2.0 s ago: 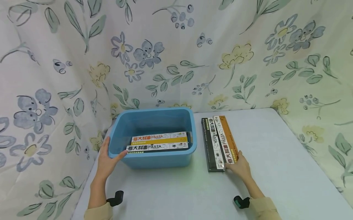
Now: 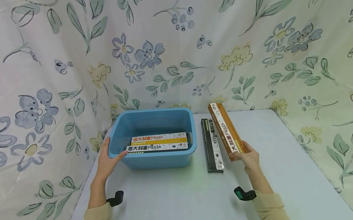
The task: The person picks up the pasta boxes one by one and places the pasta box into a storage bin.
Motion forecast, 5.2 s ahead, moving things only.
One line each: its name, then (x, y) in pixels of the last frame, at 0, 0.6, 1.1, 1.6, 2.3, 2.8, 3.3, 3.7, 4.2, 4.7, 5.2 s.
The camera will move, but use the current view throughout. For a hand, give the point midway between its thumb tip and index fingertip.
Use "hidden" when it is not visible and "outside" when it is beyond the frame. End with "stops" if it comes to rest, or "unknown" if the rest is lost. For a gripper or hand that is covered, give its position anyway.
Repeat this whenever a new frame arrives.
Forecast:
orange and white pasta box: (227, 130) (217, 120) (198, 119) (180, 119) (162, 130) (158, 131) (154, 131) (154, 131) (154, 131) (159, 135) (159, 135)
right hand: (238, 148) (231, 138) (217, 134) (203, 130) (178, 127) (168, 126) (164, 126) (166, 126) (169, 126) (163, 121) (189, 110)

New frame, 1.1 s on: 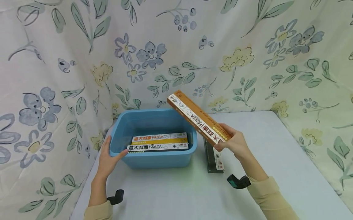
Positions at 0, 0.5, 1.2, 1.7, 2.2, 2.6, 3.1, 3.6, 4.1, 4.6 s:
orange and white pasta box: (199, 119) (181, 119) (163, 130) (159, 130) (155, 131) (155, 130) (155, 131) (160, 135) stops
right hand: (217, 135) (204, 131) (179, 127) (169, 126) (165, 126) (167, 126) (170, 126) (164, 121) (190, 111) (218, 142)

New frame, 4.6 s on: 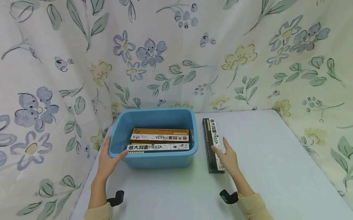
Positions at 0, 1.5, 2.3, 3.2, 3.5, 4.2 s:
black and white pasta box: (213, 145) (214, 144) (215, 142) (220, 128) (220, 128) (216, 124)
right hand: (219, 142) (217, 158) (221, 156) (229, 145) (229, 144) (228, 141)

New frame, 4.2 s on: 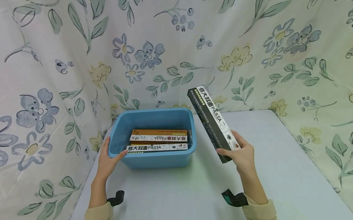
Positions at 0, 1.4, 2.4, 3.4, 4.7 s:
black and white pasta box: (213, 123) (179, 126) (160, 134) (154, 141) (156, 145)
right hand: (225, 140) (200, 132) (176, 134) (163, 139) (181, 125)

